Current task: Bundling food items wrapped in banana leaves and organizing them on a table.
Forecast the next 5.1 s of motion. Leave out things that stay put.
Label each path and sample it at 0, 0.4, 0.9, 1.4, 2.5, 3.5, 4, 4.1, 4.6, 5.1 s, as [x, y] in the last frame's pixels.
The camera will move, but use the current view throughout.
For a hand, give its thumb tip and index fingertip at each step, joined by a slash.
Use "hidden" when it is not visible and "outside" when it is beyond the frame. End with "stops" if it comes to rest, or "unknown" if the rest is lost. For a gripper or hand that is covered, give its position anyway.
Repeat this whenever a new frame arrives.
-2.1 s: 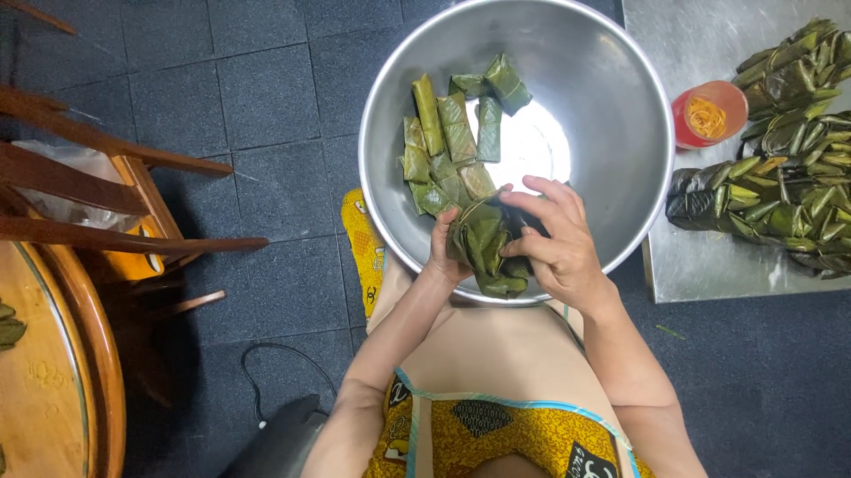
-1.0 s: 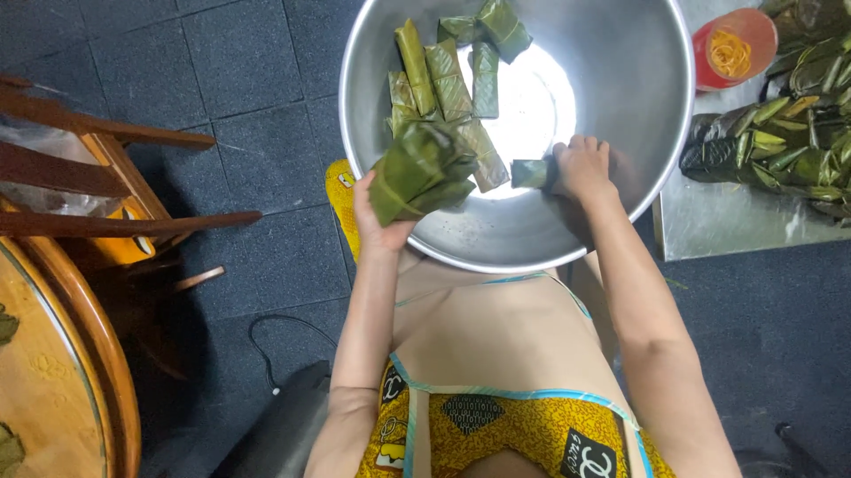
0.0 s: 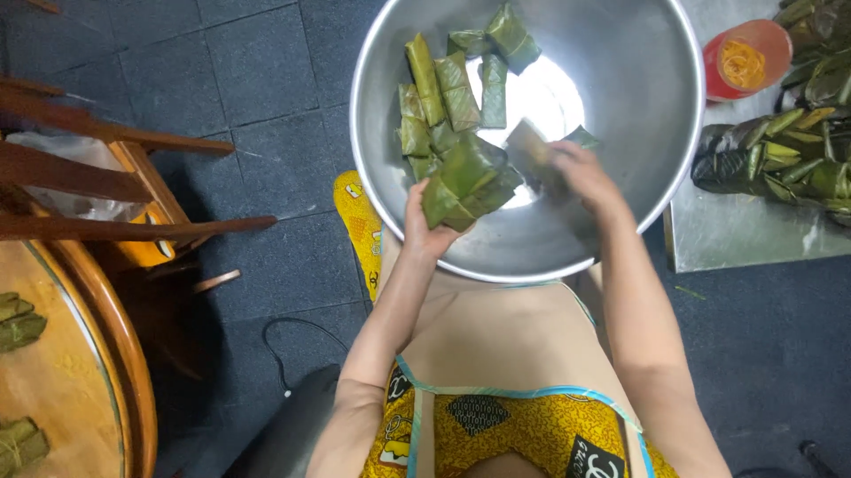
bundle of banana leaf packets: [469, 183] [525, 172] [517, 182] [509, 190] [522, 192] [508, 201] [515, 189] [513, 188] [510, 169] [499, 198]
brownish banana leaf packet: [532, 153] [722, 153] [663, 165] [623, 164] [569, 174] [524, 173] [534, 163] [530, 160] [531, 150] [503, 153]
left hand: [428, 179]/[449, 183] [509, 172]/[484, 138] [494, 187]/[493, 179] [484, 166]/[499, 170] [519, 188]/[496, 159] [521, 201]/[505, 152] [524, 206]/[496, 147] [498, 168]/[467, 139] [474, 157]/[463, 145] [456, 154]/[504, 156]
right hand: [553, 157]/[546, 144] [646, 175]/[642, 149] [624, 188]/[617, 162] [596, 171]/[593, 154] [565, 181]/[535, 167] [513, 204]/[512, 183] [513, 191]/[517, 139] [538, 156]/[570, 108] [532, 156]/[563, 123] [494, 265]/[491, 178]

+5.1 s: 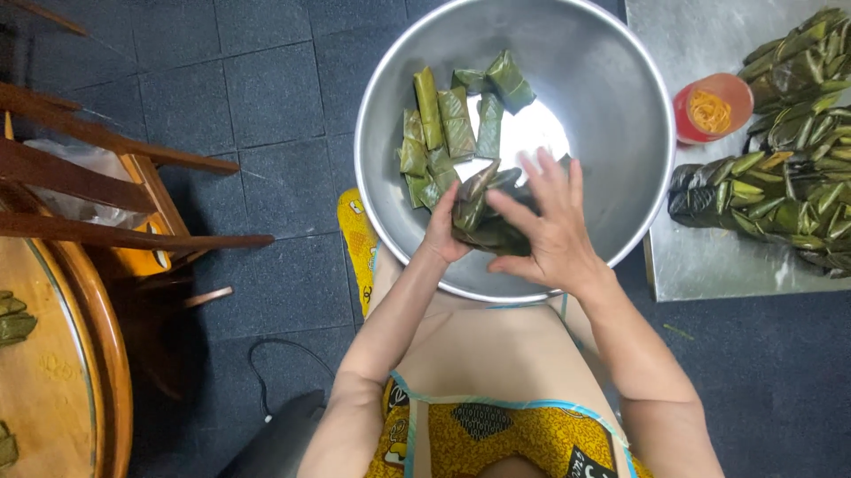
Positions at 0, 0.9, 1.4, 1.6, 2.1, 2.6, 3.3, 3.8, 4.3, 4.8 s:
bundle of banana leaf packets: [492, 216] [471, 201] [480, 190] [492, 190] [486, 214] [464, 206] [476, 205] [472, 206] [476, 216] [482, 214]
brownish banana leaf packet: [489, 173] [448, 169] [440, 158] [458, 157] [442, 189] [413, 194] [432, 190] [433, 192] [445, 205] [461, 209]
left hand: [455, 177]/[498, 182] [434, 186]/[481, 179] [431, 178]/[472, 170] [427, 180]/[466, 170] [440, 174]/[491, 173] [396, 174]/[448, 155] [412, 190]/[462, 171] [413, 190]/[451, 159] [429, 196]/[468, 166] [434, 196]/[469, 162]
right hand: [484, 275]/[484, 194] [477, 224]/[457, 183] [455, 250]/[543, 165] [472, 235]/[541, 155] [479, 252]/[531, 174] [529, 239]/[534, 199] [520, 228]/[524, 207] [497, 253]/[490, 232] [492, 266]/[501, 255] [491, 243]/[497, 205]

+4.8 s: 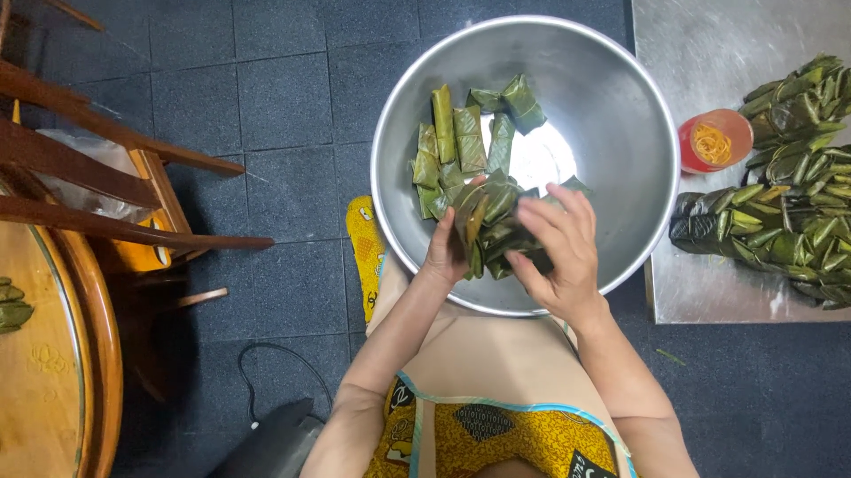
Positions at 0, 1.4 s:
bundle of banana leaf packets: [495, 226] [784, 352]
brownish banana leaf packet: [475, 219] [816, 332]
left hand: [450, 205]/[484, 175] [540, 234]/[554, 222]
right hand: [508, 253]/[517, 217] [789, 361]/outside

